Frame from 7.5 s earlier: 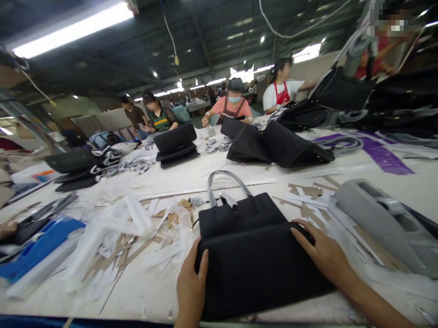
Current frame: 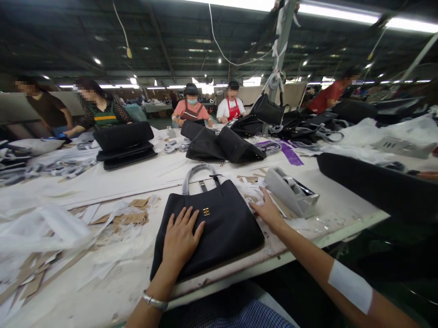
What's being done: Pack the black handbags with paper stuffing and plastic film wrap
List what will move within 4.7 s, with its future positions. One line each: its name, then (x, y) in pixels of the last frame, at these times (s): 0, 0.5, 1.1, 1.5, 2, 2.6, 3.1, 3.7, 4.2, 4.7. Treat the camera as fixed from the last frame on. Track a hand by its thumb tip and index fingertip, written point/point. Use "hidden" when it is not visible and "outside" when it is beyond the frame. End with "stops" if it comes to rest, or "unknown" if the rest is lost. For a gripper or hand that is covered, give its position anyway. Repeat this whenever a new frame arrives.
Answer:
translucent plastic film strip: hidden (272, 184) (289, 180) (276, 173) (295, 192) (296, 184) (285, 183) (286, 183) (276, 181) (283, 178)

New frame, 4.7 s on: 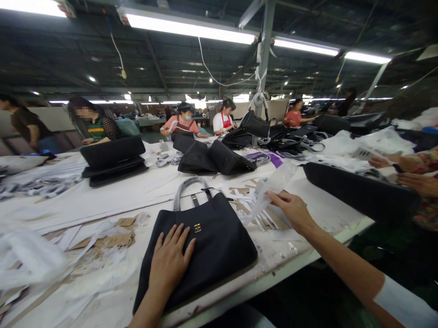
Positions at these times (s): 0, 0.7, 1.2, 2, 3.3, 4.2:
translucent plastic film strip: (270, 190) (207, 230) (212, 233) (212, 234) (196, 239) (196, 239)
left hand: (193, 242)/(190, 226) (193, 241)/(190, 229) (174, 238)/(175, 223) (143, 260)/(149, 249) unknown
right hand: (268, 193)/(266, 194) (207, 236)/(199, 230) (187, 257)/(183, 237) (194, 272)/(183, 251) (192, 270)/(183, 250) (192, 275)/(183, 263)

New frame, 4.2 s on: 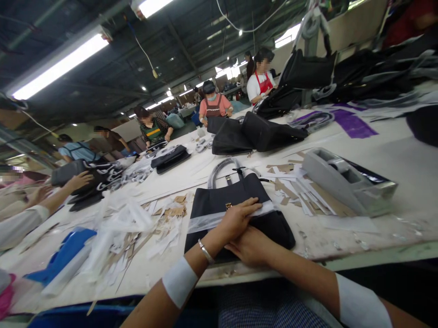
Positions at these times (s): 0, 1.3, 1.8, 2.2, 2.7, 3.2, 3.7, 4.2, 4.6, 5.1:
left hand: (251, 214)/(264, 205) (266, 224)/(267, 201) (265, 229)/(264, 207) (224, 238)/(228, 223) (211, 229)/(222, 221) (254, 232)/(259, 214) stops
right hand: (226, 246)/(219, 235) (269, 212)/(265, 212) (279, 213)/(266, 213) (279, 212)/(266, 213) (278, 211)/(268, 213) (283, 214)/(268, 214) (362, 169)/(366, 174) (371, 160)/(369, 164) (434, 188)/(419, 189) (415, 207)/(416, 217)

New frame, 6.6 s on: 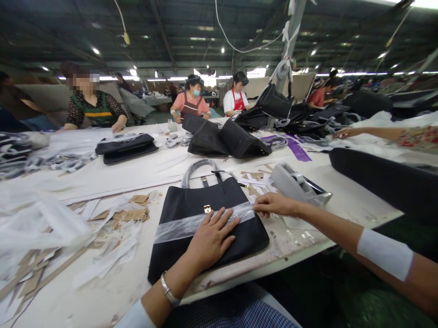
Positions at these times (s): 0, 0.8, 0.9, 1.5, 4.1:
right hand: (253, 208)/(259, 214) (263, 200)/(264, 204) (264, 199)/(261, 200) (239, 230)/(239, 205) (215, 233)/(206, 212)

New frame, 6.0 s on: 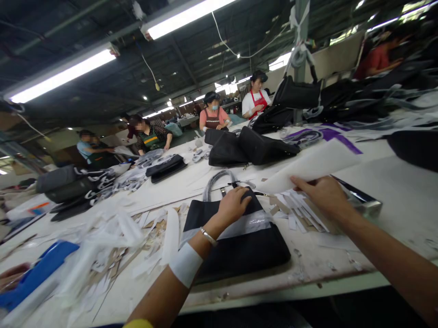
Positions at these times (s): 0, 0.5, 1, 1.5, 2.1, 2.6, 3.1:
white foam padding strip: (308, 170) (278, 162) (287, 165) (267, 173) (257, 194) stops
left hand: (249, 197)/(249, 190) (281, 200)/(279, 186) (258, 194)/(258, 195) (249, 182)/(252, 181) (247, 180)/(247, 180) (247, 180)/(247, 179) (247, 178)/(252, 181)

